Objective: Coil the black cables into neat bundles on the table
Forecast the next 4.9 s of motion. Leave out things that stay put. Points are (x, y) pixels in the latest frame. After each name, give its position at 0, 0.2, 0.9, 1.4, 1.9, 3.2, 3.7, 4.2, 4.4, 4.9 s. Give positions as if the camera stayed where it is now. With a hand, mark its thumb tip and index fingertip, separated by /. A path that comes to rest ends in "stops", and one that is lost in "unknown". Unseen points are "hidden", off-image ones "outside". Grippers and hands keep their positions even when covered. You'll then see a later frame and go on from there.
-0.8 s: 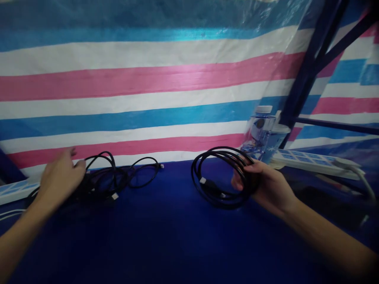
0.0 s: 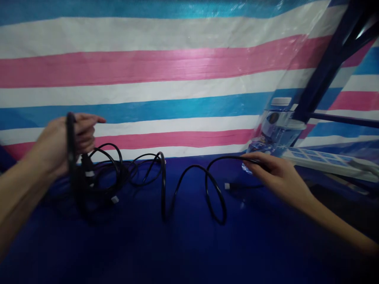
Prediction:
thick black HDMI cable: (172, 189) (171, 199) (167, 181) (173, 150) (163, 133) (180, 163) (182, 159) (180, 128) (183, 144) (180, 137)
left hand: (108, 126)/(115, 129) (115, 152)/(128, 146) (174, 105)/(177, 81) (139, 82)/(153, 71) (136, 66)/(148, 70) (172, 118)/(169, 129) (171, 116)/(166, 127) (157, 84)/(178, 93) (173, 96)/(180, 119) (162, 86)/(145, 115)
right hand: (244, 164)/(237, 162) (234, 180)/(235, 188) (222, 91)/(213, 87) (178, 111)/(153, 64) (163, 94)/(150, 84) (178, 134)/(174, 134) (185, 136)/(175, 140) (191, 102)/(183, 90) (189, 118)/(173, 114) (175, 102)/(163, 89)

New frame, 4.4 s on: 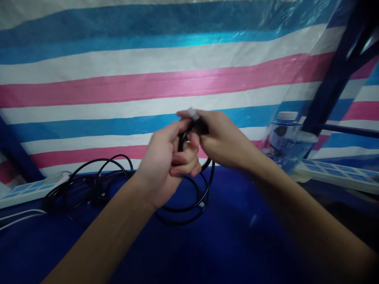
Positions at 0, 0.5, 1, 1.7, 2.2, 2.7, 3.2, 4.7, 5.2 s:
thick black HDMI cable: (192, 162) (190, 156) (191, 172) (201, 138) (181, 168) (173, 159) (187, 139) (203, 123) (198, 125)
left hand: (184, 120)/(191, 142) (175, 112)/(161, 138) (184, 131)/(179, 142) (161, 124)/(165, 131) (179, 132)/(169, 151) (159, 120)/(154, 139) (162, 117)/(176, 136) (182, 115)/(178, 136) (187, 131)/(200, 129)
right hand: (198, 137)/(183, 133) (186, 125)/(176, 115) (184, 152)/(165, 137) (217, 111)/(219, 87) (185, 142)/(183, 148) (165, 136)/(164, 135) (195, 102)/(203, 128) (217, 85)/(218, 95) (217, 75)/(218, 83)

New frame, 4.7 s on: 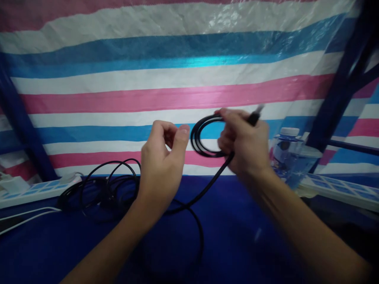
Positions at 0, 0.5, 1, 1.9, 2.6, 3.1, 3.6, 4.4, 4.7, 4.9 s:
thick black HDMI cable: (210, 138) (207, 140) (188, 150) (192, 155) (223, 125) (198, 152) (185, 161) (195, 157) (220, 132) (212, 140)
left hand: (194, 132)/(190, 150) (196, 144)/(208, 143) (176, 125)/(182, 144) (176, 122)/(181, 143) (210, 135)/(219, 142) (205, 135)/(195, 135) unknown
right hand: (223, 108)/(224, 116) (224, 104)/(224, 110) (190, 131)/(187, 136) (183, 143)/(197, 155) (233, 112)/(245, 120) (197, 148)/(192, 126) (194, 151)/(194, 159) (196, 146)/(194, 143) (223, 126)/(230, 124) (217, 135)/(218, 132)

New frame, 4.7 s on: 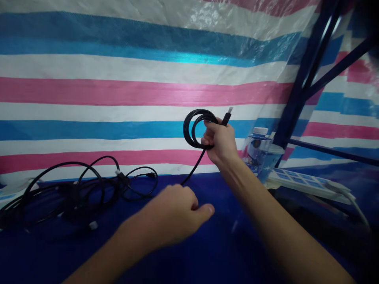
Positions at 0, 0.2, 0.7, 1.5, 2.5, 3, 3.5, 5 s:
thick black HDMI cable: (200, 129) (192, 138) (166, 164) (166, 176) (152, 163) (178, 188) (188, 223) (205, 245)
left hand: (210, 201)/(194, 212) (197, 174)/(183, 155) (173, 158)/(171, 160) (170, 173)/(162, 172) (142, 146)/(134, 157) (176, 156)/(177, 169) (185, 204)/(181, 188) (197, 232)/(198, 218)
right hand: (203, 123)/(209, 121) (197, 132)/(198, 129) (170, 152)/(165, 141) (168, 167)/(161, 165) (149, 154)/(152, 141) (173, 179)/(176, 168) (184, 216)/(184, 207) (202, 243)/(187, 218)

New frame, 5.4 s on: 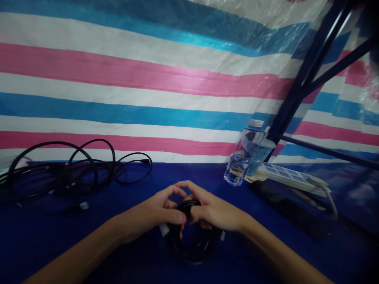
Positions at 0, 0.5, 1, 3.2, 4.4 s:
thick black HDMI cable: (191, 229) (185, 225) (180, 226) (175, 231) (178, 227)
left hand: (187, 215)/(188, 200) (178, 219)/(188, 200) (184, 214)/(187, 195) (184, 201)/(188, 204) (179, 210)/(179, 197)
right hand: (190, 217)/(172, 191) (197, 219)/(187, 214) (195, 199)/(194, 213) (179, 227)/(178, 213) (188, 187)/(179, 221)

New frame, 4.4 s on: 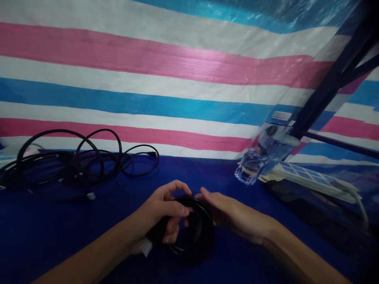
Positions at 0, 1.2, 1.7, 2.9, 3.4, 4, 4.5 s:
thick black HDMI cable: (188, 227) (195, 241) (190, 205) (199, 168) stops
thin black cable: (140, 159) (140, 159) (140, 159) (140, 159) (129, 159) (110, 194) (147, 192)
left hand: (190, 210)/(190, 196) (187, 233)/(196, 207) (184, 184)/(185, 194) (161, 166)/(161, 171) (105, 176)/(119, 167) (58, 224)/(99, 189) (158, 206)/(157, 205)
right hand: (200, 186)/(190, 222) (190, 226)/(199, 233) (191, 191)/(189, 187) (199, 156)/(202, 162) (150, 186)/(146, 178) (142, 273)/(165, 238) outside/(172, 264)

